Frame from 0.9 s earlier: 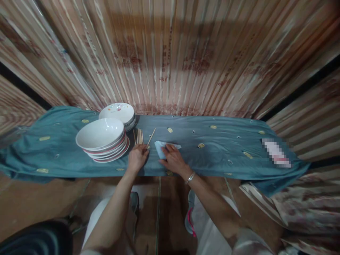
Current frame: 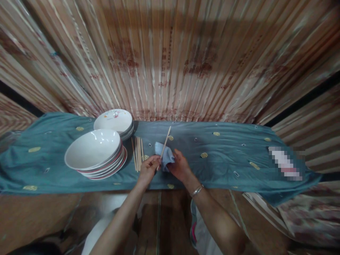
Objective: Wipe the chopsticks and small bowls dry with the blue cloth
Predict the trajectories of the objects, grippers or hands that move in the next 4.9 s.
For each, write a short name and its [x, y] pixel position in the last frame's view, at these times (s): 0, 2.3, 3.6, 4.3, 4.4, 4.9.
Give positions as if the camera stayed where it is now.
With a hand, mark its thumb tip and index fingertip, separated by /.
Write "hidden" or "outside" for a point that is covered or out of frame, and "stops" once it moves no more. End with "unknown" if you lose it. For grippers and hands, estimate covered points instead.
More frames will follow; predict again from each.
light blue cloth: [166, 156] hidden hidden [183, 149] [179, 151] [169, 160]
wooden chopstick: [165, 145] [177, 156] [177, 159] [177, 155] [176, 153] [174, 145]
left hand: [163, 160]/[162, 160] [170, 168]/[167, 173] [171, 167]/[171, 174] [169, 166]/[168, 172] [169, 164]/[168, 171] [166, 160]/[166, 169]

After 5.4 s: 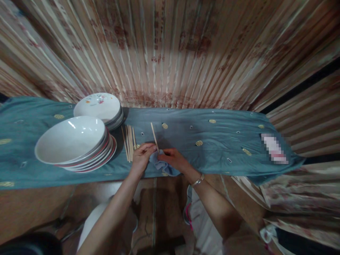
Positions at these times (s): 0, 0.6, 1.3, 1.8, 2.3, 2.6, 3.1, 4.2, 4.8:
light blue cloth: [163, 164] [161, 169] [167, 174] [178, 173] [182, 169] [204, 160] [216, 157] [198, 155] [181, 157]
wooden chopstick: [156, 142] [155, 143] [155, 143] [160, 147] [174, 140] [199, 137] [214, 138] stops
left hand: [158, 147]/[155, 146] [159, 145]/[156, 148] [160, 146]/[156, 149] [164, 148]/[159, 151] [173, 148]/[170, 148] [180, 151]/[176, 149] [178, 152]/[174, 149] [142, 152]/[141, 149] [139, 156]/[137, 152]
right hand: [154, 158]/[158, 161] [155, 162]/[157, 165] [159, 171]/[164, 173] [168, 163]/[167, 164] [174, 158]/[175, 162] [198, 149]/[197, 150] [213, 147]/[213, 147] [193, 141]/[192, 146] [179, 141]/[175, 145]

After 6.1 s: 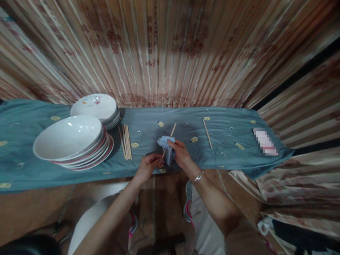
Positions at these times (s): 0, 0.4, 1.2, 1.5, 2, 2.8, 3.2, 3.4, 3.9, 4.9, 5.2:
light blue cloth: [167, 147] [180, 138] [167, 148] [167, 149] [177, 141] [176, 141] [169, 145] [164, 146] [154, 150] [158, 167] [160, 173]
wooden chopstick: [169, 142] [172, 148] [171, 140] [172, 137] [176, 141] [176, 141] [170, 140] [167, 139] [155, 133] [142, 144] [143, 147]
left hand: [166, 159]/[164, 160] [167, 163]/[167, 164] [166, 156]/[166, 158] [167, 158]/[164, 157] [167, 158]/[164, 162] [166, 157]/[164, 161] [166, 157]/[163, 161] [163, 156]/[162, 161] [155, 152]/[154, 160] [153, 149]/[150, 151] [150, 147]/[149, 148]
right hand: [166, 140]/[165, 141] [180, 130]/[180, 132] [166, 142]/[165, 144] [166, 143]/[165, 145] [178, 133]/[176, 135] [176, 134]/[174, 135] [169, 137]/[167, 139] [165, 139]/[164, 141] [152, 144]/[152, 151] [152, 162]/[151, 164] [153, 170]/[153, 174]

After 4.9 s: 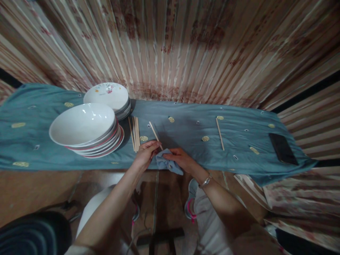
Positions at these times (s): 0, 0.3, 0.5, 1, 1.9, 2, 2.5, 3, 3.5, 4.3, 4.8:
light blue cloth: [167, 163] [169, 169] [176, 175] [178, 164] [228, 146] [227, 145] [189, 144] [168, 149] [165, 149] [166, 148] [168, 149]
wooden chopstick: [157, 138] [157, 141] [154, 140] [165, 142] [223, 134] stops
left hand: [164, 143]/[160, 146] [161, 142]/[159, 142] [158, 140]/[155, 141] [169, 143]/[165, 144] [162, 142]/[159, 141] [162, 143]/[158, 142] [146, 146]/[146, 143] [141, 149]/[143, 143] [144, 148]/[144, 142] [144, 148]/[143, 147] [145, 148]/[143, 147]
right hand: [161, 157]/[160, 159] [163, 166]/[161, 169] [169, 171]/[167, 173] [167, 160]/[170, 161] [224, 143]/[226, 143] [224, 142]/[227, 142] [185, 143]/[187, 144] [163, 149]/[166, 152] [160, 150]/[163, 152] [164, 142]/[162, 145] [167, 138]/[163, 141]

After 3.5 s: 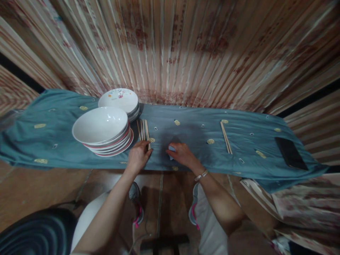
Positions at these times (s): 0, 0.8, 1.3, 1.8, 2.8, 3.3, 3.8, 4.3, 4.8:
light blue cloth: [172, 150] [172, 150] [174, 150] [179, 144] [185, 138] [194, 134] [191, 135] [177, 143] [172, 147]
wooden chopstick: [147, 135] [148, 135] [150, 135] [162, 132] [184, 140] [183, 146] [183, 144] [182, 136] [180, 131]
left hand: [151, 149]/[151, 144] [151, 149]/[150, 148] [152, 149]/[150, 148] [152, 146]/[152, 147] [175, 154]/[172, 158] [176, 158]/[171, 158] [174, 154]/[172, 158] [173, 151]/[171, 156] [173, 149]/[170, 155]
right hand: [167, 151]/[169, 153] [171, 143]/[168, 147] [173, 140]/[169, 143] [185, 132]/[180, 133] [185, 128]/[184, 131] [195, 124]/[194, 127] [193, 124]/[191, 127] [177, 134]/[175, 136] [171, 140]/[170, 144]

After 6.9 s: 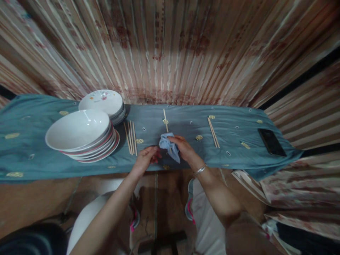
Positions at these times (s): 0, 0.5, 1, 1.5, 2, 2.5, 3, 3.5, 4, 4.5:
light blue cloth: [169, 145] [174, 162] [183, 155] [180, 139] [166, 145] [184, 134] [197, 129] [198, 134] [202, 143] [202, 147]
wooden chopstick: [167, 130] [155, 146] [157, 145] [162, 131] [174, 132] [178, 140] [180, 141] [174, 139] [173, 138] [174, 142]
left hand: [160, 147]/[160, 151] [145, 138]/[144, 138] [143, 138]/[141, 140] [142, 141]/[142, 139] [167, 150]/[164, 150] [169, 154]/[166, 156] [167, 154]/[164, 155] [157, 143]/[154, 145] [155, 142]/[153, 144] [155, 139]/[154, 145]
right hand: [165, 138]/[165, 141] [167, 157]/[167, 157] [176, 151]/[176, 150] [181, 130]/[181, 132] [166, 140]/[164, 139] [184, 127]/[184, 128] [200, 121]/[199, 123] [199, 127]/[196, 128] [199, 134]/[197, 137] [196, 141]/[195, 143]

